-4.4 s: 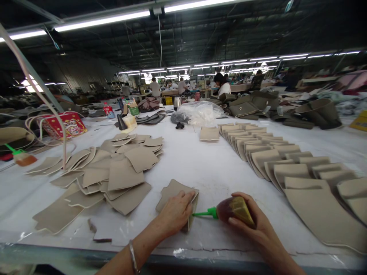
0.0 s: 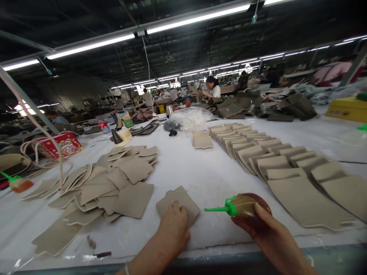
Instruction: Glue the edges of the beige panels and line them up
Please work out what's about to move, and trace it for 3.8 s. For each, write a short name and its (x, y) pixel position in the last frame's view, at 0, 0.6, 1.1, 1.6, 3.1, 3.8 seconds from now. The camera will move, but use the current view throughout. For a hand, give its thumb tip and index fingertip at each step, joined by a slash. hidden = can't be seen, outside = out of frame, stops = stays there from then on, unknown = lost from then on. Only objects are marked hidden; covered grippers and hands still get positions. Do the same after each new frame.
glue bottle with green nozzle: (248, 208) (234, 202) (217, 196) (219, 196) (224, 211) (224, 220)
left hand: (182, 229)/(186, 218) (185, 202)/(192, 200) (186, 202)/(193, 198) (188, 202)/(194, 201) (187, 204)/(194, 195) (187, 204)/(193, 195)
right hand: (253, 201)/(244, 195) (229, 205)/(236, 187) (210, 201)/(215, 183) (212, 198)/(217, 181) (220, 211)/(222, 194) (222, 221)/(224, 203)

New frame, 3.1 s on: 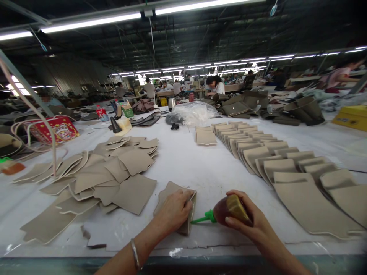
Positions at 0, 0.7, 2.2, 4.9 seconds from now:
glue bottle with green nozzle: (231, 212) (230, 221) (231, 199) hidden
beige panel: (175, 205) (175, 205) (175, 204) (207, 140)
beige panel: (135, 193) (135, 193) (135, 193) (144, 207)
left hand: (189, 201)/(196, 192) (189, 200)/(195, 192) (188, 199)/(196, 192) (157, 205)/(161, 205)
right hand: (227, 212)/(229, 194) (229, 222)/(230, 203) (228, 194)/(227, 190) unknown

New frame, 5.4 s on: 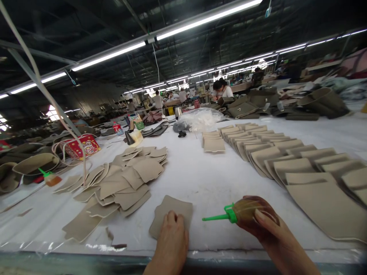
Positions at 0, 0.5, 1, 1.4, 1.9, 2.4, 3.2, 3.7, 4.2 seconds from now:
glue bottle with green nozzle: (252, 212) (240, 210) (215, 200) (215, 198) (217, 198) (218, 206) (218, 216) (219, 215) (219, 218)
left hand: (183, 231)/(184, 222) (179, 220)/(185, 212) (182, 210)/(189, 200) (183, 213)/(189, 205) (184, 214)/(190, 206) (183, 215)/(189, 206) (183, 215)/(187, 203) stops
right hand: (255, 209)/(246, 199) (235, 208)/(238, 193) (208, 205)/(214, 186) (209, 202)/(215, 185) (212, 200)/(218, 185) (212, 205)/(217, 190) (214, 220)/(216, 202) stops

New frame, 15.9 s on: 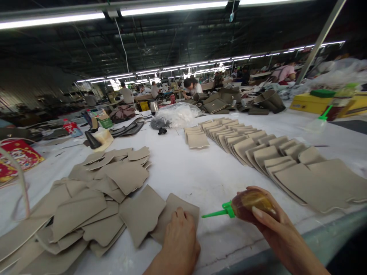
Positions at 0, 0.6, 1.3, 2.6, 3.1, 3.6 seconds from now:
glue bottle with green nozzle: (252, 206) (241, 205) (222, 196) (223, 207) (222, 214) (226, 206)
beige panel: (177, 219) (173, 215) (173, 208) stops
left hand: (188, 241)/(190, 225) (184, 210)/(192, 201) (185, 203)/(195, 197) (185, 206)/(193, 196) stops
right hand: (253, 205)/(250, 189) (235, 208)/(243, 186) (215, 201)/(223, 181) (218, 207)/(224, 188) (219, 213)/(225, 194) (223, 209)/(230, 192)

